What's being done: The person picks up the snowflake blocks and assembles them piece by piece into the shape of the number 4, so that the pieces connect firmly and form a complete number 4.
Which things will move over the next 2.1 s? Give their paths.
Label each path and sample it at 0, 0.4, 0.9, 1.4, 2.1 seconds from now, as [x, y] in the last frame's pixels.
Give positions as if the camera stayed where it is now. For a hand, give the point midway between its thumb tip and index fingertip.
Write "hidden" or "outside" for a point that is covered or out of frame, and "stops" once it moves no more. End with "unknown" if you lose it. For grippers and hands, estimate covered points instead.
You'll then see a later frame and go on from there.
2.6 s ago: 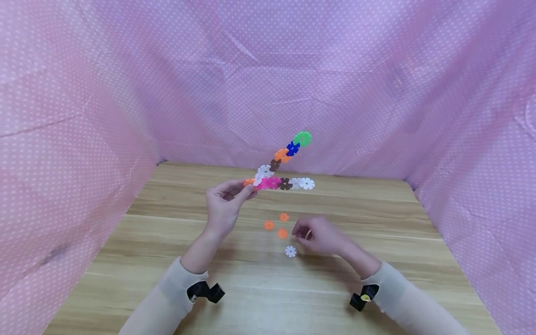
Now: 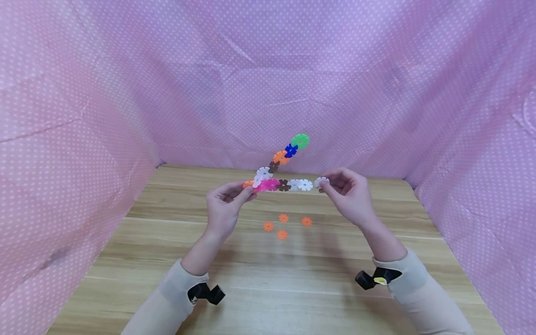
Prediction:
multicolored snowflake block assembly: [271, 185] [271, 185] [272, 187] [274, 186] [285, 204]
left hand: [248, 188] [248, 188] [249, 190] [252, 190] [275, 208]

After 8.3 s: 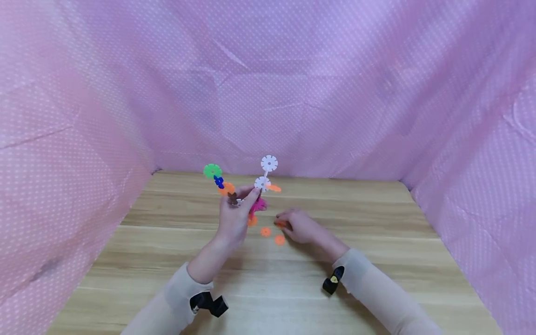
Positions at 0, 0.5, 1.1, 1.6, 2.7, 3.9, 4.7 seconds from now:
multicolored snowflake block assembly: [259, 205] [262, 208] [266, 207] [263, 204] [268, 211] [262, 208] [261, 188]
white snowflake block: [269, 164] [272, 167] [278, 167] [276, 164] [282, 174] [298, 182] [309, 182]
orange snowflake block: [274, 188] [276, 191] [282, 190] [279, 188] [283, 196] [285, 200] [285, 194]
orange snowflake block: [281, 224] [291, 226] [299, 210] [294, 191] [288, 201] [280, 205] [276, 198]
left hand: [257, 189] [260, 191] [264, 191] [262, 189] [269, 195] [263, 189] [278, 194]
right hand: [276, 227] [286, 229] [296, 210] [298, 192] [293, 200] [288, 208] [287, 202]

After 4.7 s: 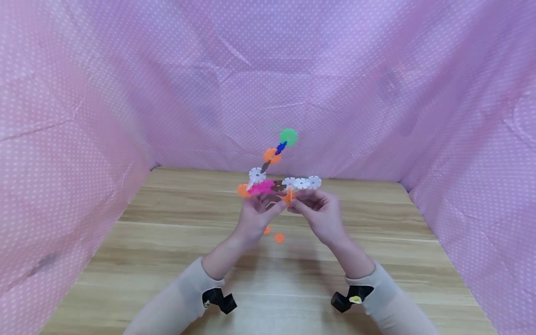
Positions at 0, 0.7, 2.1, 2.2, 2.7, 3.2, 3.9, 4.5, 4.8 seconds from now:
white snowflake block: [313, 182] [313, 188] [310, 187] [310, 188] [313, 191] [315, 197] [312, 199] [314, 195] [315, 196]
orange snowflake block: [289, 200] hidden [284, 201] [285, 201] [288, 204] [290, 211] stops
orange snowflake block: [280, 237] [280, 237] [290, 239] [295, 230] [316, 178] [302, 179] [296, 184] stops
left hand: [282, 194] [288, 197] [282, 196] [283, 198] [286, 199] stops
right hand: [290, 201] [289, 205] [284, 241] [290, 234] [317, 178] [304, 176] [296, 182] [290, 189] [291, 189]

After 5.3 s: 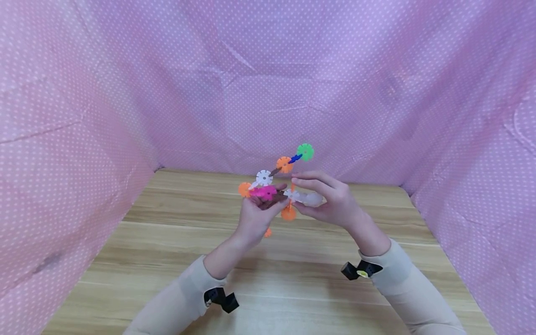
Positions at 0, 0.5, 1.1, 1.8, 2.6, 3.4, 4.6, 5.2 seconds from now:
multicolored snowflake block assembly: [268, 193] [270, 195] [270, 197] [262, 192] [253, 190] [256, 193] [256, 194] [266, 199]
white snowflake block: [315, 199] [317, 200] [316, 204] [311, 194] [301, 191] [304, 196] [303, 198] [310, 208]
orange snowflake block: [290, 205] [291, 208] [291, 209] [285, 202] [276, 199] [279, 203] [277, 204] [285, 210]
orange snowflake block: [289, 214] [290, 217] [290, 217] [284, 211] [276, 206] [277, 211] [276, 212] [283, 218]
orange snowflake block: [293, 186] [295, 188] [295, 189] [287, 183] [278, 179] [281, 182] [282, 184] [292, 192]
orange snowflake block: [268, 233] [268, 233] [268, 233] [268, 233] [268, 233] [267, 232] [306, 188] [304, 182]
left hand: [286, 196] [288, 197] [288, 198] [280, 192] [270, 188] [274, 192] [273, 193] [281, 201]
right hand: [292, 193] [294, 195] [294, 199] [299, 195] [291, 201] [265, 241] [305, 192] [309, 182]

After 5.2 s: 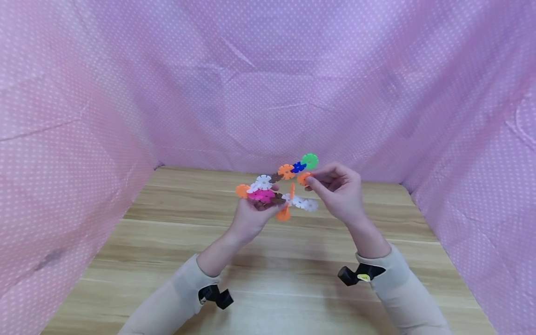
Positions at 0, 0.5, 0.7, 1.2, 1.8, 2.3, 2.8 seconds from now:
multicolored snowflake block assembly: [265, 196] [265, 198] [266, 197] [264, 194] [258, 192] [273, 192] [276, 200]
white snowflake block: [310, 206] [310, 208] [310, 207] [307, 205] [304, 198] [319, 197] [317, 202]
orange snowflake block: [285, 207] [285, 210] [285, 209] [282, 206] [280, 204] [294, 205] [296, 213]
orange snowflake block: [283, 215] [282, 217] [281, 216] [279, 215] [278, 213] [293, 215] [296, 223]
orange snowflake block: [292, 190] [292, 193] [292, 193] [290, 191] [283, 184] [296, 184] [295, 191]
orange snowflake block: [304, 179] [295, 182] [294, 180] [291, 178] [282, 172] [295, 171] [294, 182]
left hand: [281, 198] [280, 202] [281, 201] [278, 199] [275, 198] [255, 191] [257, 202]
right hand: [309, 180] [300, 182] [300, 182] [296, 182] [292, 195] [306, 199] [305, 204]

